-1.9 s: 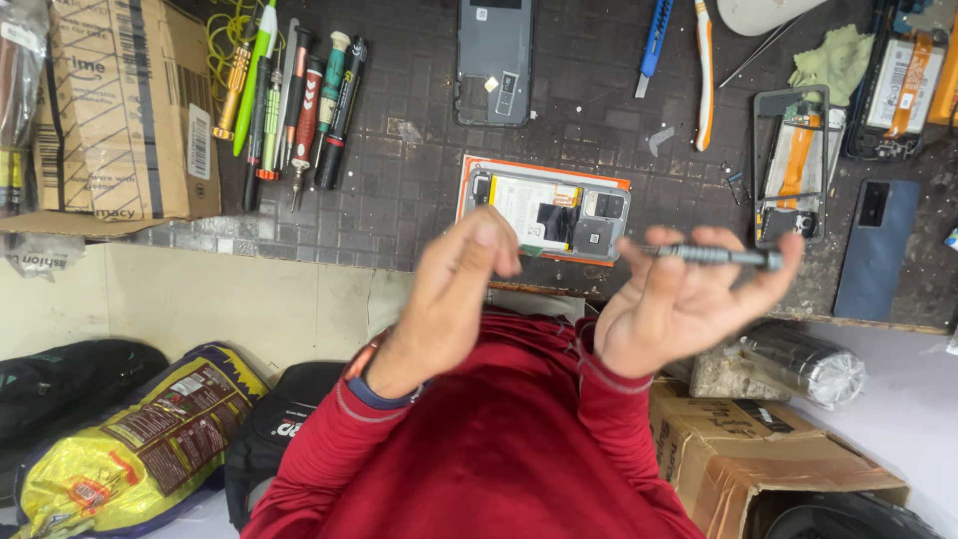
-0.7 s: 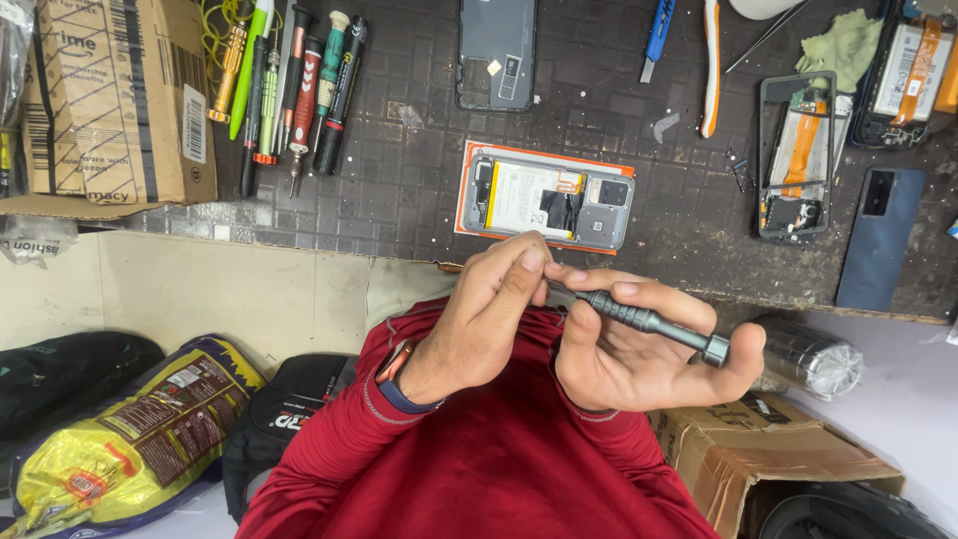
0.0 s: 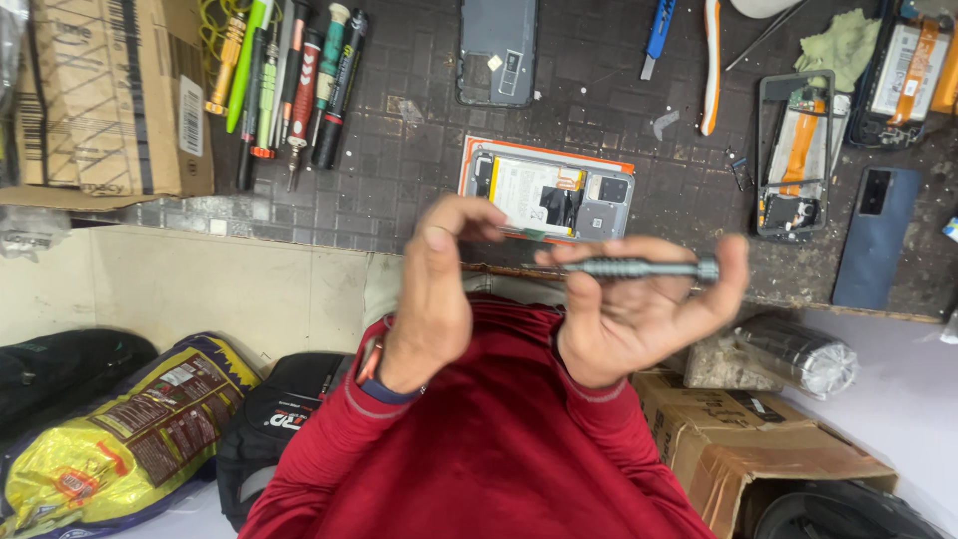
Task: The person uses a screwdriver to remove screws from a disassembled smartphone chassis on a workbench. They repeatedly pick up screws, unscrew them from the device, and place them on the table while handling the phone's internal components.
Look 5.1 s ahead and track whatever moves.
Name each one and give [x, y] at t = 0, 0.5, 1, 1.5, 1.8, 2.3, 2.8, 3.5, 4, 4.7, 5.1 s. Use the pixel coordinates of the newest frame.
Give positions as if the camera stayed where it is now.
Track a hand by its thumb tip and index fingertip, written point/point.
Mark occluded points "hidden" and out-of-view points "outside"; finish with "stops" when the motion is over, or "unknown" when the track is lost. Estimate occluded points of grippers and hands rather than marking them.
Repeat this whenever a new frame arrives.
dark grey metal precision screwdriver: [632, 268] [522, 216] [514, 213] [480, 217] [476, 215] [483, 217] [486, 213] [469, 232] [685, 213] stops
left hand: [444, 227]/[498, 220] [468, 241]/[455, 197] [474, 238]/[459, 198] [490, 232]/[464, 193] [487, 231]/[466, 193] [489, 232]/[465, 195] [484, 235]/[461, 196] [469, 247]/[458, 198] [488, 90]/[481, 70] [508, 81]/[481, 80] [501, 57]/[472, 60]
right hand: [580, 271]/[743, 258] [497, 228]/[559, 194] [492, 225]/[536, 188] [505, 222]/[486, 199] [499, 229]/[469, 205] [499, 242]/[483, 208] [496, 228]/[487, 197] [462, 240]/[479, 221] [666, 210]/[756, 199] [664, 211]/[747, 194] [667, 211]/[746, 194]

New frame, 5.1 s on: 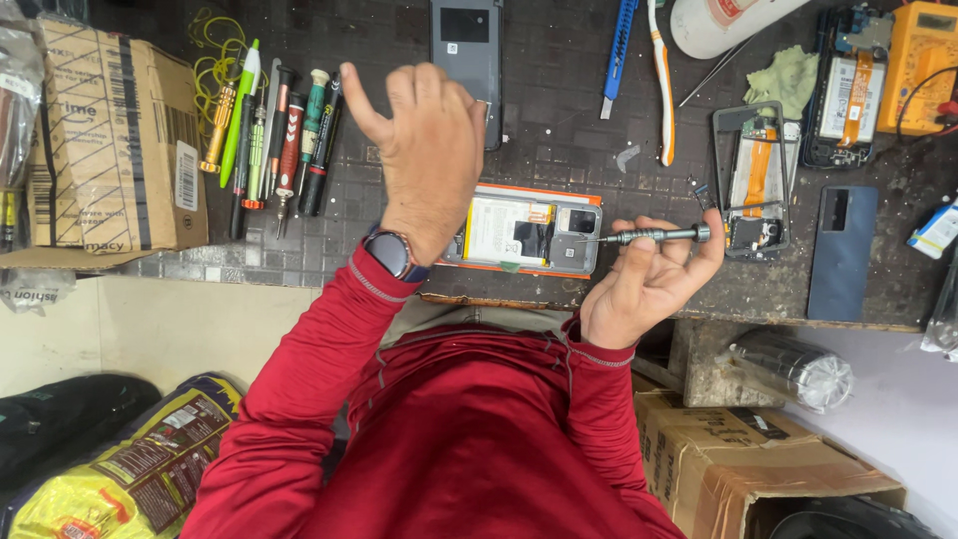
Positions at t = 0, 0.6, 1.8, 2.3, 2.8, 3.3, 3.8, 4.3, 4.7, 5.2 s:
dark grey metal precision screwdriver: [657, 235] [660, 232] [624, 299] [624, 316] [624, 314] [670, 260] [626, 243] [624, 238] [599, 241] [602, 241]
left hand: [477, 102]/[450, 106] [447, 164]/[439, 171] [505, 283]/[532, 318] [505, 284]/[528, 316] [504, 285]/[515, 318] [474, 282]/[513, 277] [453, 280]/[486, 276] [441, 284]/[477, 276] [438, 283]/[476, 276] [485, 266]/[480, 263]
right hand: [644, 236]/[718, 216] [655, 233]/[722, 214] [562, 313]/[724, 273] [559, 315]/[740, 297] [552, 314]/[739, 291] [623, 250]/[761, 267] [591, 242]/[677, 236] [591, 239]/[670, 229] [603, 268]/[634, 232] [619, 290]/[640, 240]

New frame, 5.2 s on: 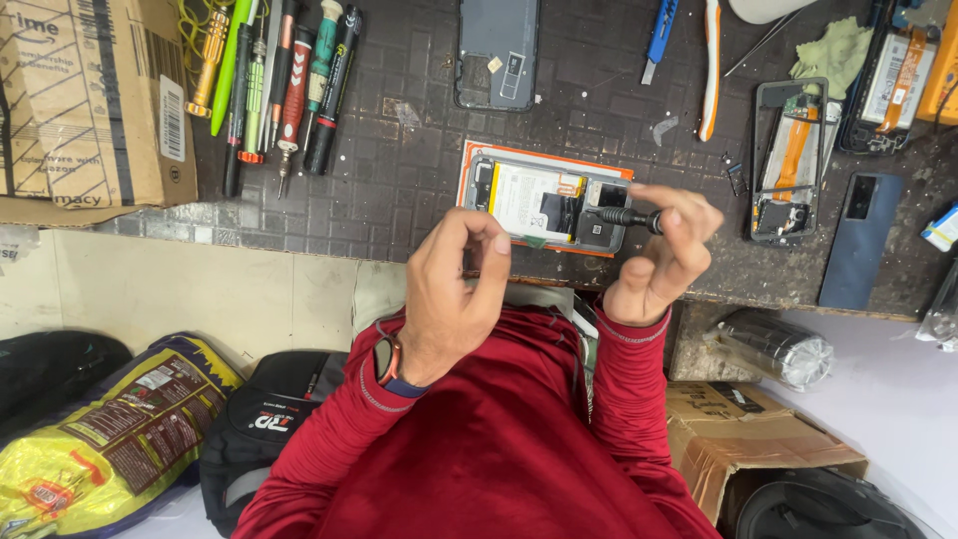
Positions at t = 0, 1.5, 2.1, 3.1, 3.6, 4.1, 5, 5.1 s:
dark grey metal precision screwdriver: [624, 217] [616, 223] [621, 223] [617, 55] [616, 65] [652, 326] [643, 351] [646, 348]
left hand: [499, 238]/[493, 234] [528, 245]/[522, 222] [518, 242]/[520, 221] [506, 250]/[512, 229] [508, 255]/[512, 234] [550, 313]/[549, 302] [528, 313]/[530, 341] [529, 312]/[525, 349]
right hand: [638, 270]/[666, 218] [597, 225]/[656, 223] [601, 216]/[666, 218] [600, 60]/[649, 18] [602, 64]/[652, 25] [642, 325]/[730, 320] [592, 340]/[736, 338] [594, 339]/[734, 334]

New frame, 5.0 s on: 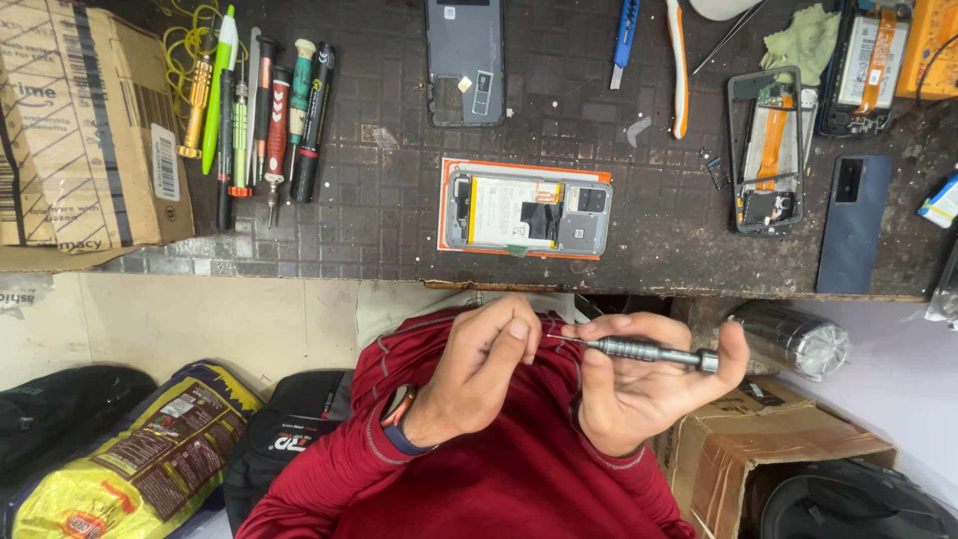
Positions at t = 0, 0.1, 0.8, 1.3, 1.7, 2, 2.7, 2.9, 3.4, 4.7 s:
dark grey metal precision screwdriver: [641, 350] [643, 347] [632, 345] [618, 357] [642, 331] [687, 202] [650, 190] [630, 186] [642, 178] [639, 181]
left hand: [522, 320]/[527, 347] [522, 319]/[522, 356] [526, 317]/[526, 357] [521, 316]/[520, 351] [511, 317]/[548, 334] [555, 274]/[549, 231] [563, 254]/[546, 190] [566, 254]/[546, 189] [565, 252]/[546, 190] [575, 263]/[545, 187]
right hand: [590, 343]/[732, 331] [592, 341]/[730, 327] [578, 337]/[711, 323] [561, 342]/[684, 349] [594, 332]/[725, 307] [644, 199]/[763, 193] [614, 194]/[695, 161] [611, 191]/[666, 156] [665, 188]/[684, 137] [626, 195]/[670, 150]

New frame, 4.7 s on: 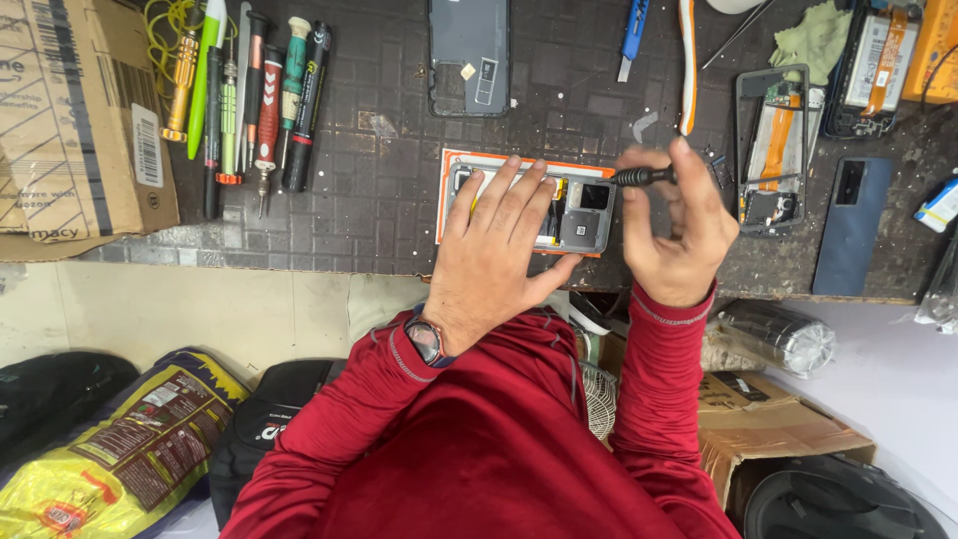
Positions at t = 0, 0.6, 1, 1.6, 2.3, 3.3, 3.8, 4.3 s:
dark grey metal precision screwdriver: [641, 177] [624, 181] [633, 176] [658, 219] [607, 215] [631, 247] [598, 253] [594, 251]
right hand: [626, 190]/[675, 147] [614, 181]/[652, 157] [608, 175]/[660, 148] [614, 215]/[728, 209] [601, 220]/[644, 192] [604, 248]/[702, 230] [587, 254]/[630, 240] [575, 247]/[632, 247]

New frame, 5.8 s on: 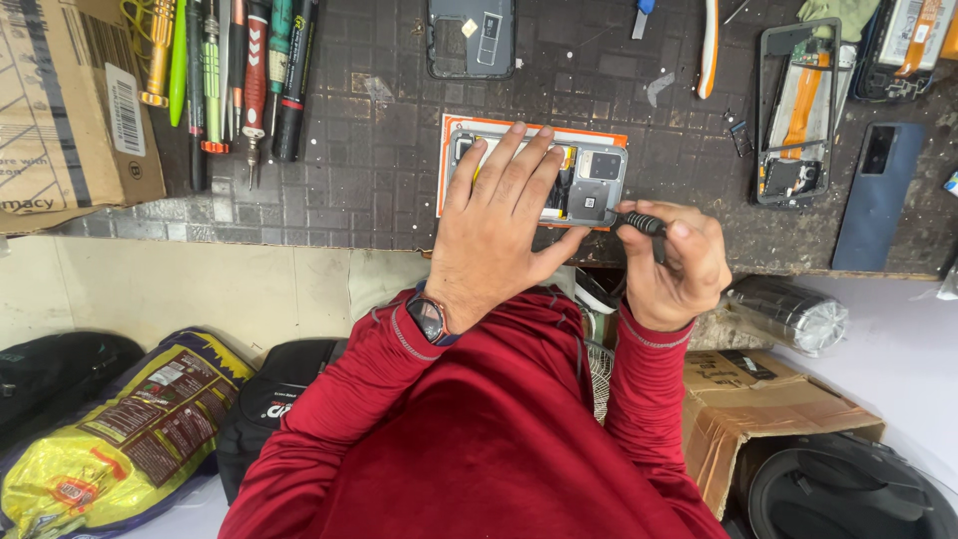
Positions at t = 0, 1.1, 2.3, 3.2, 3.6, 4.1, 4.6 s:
dark grey metal precision screwdriver: [644, 223] [662, 249] [680, 200] [676, 188] [687, 168] [678, 173] [676, 167]
right hand: [623, 223]/[686, 218] [637, 243]/[718, 244] [652, 197]/[746, 196] [646, 191]/[742, 170] [653, 169]/[751, 153] [651, 182]/[741, 154] [651, 171]/[738, 150]

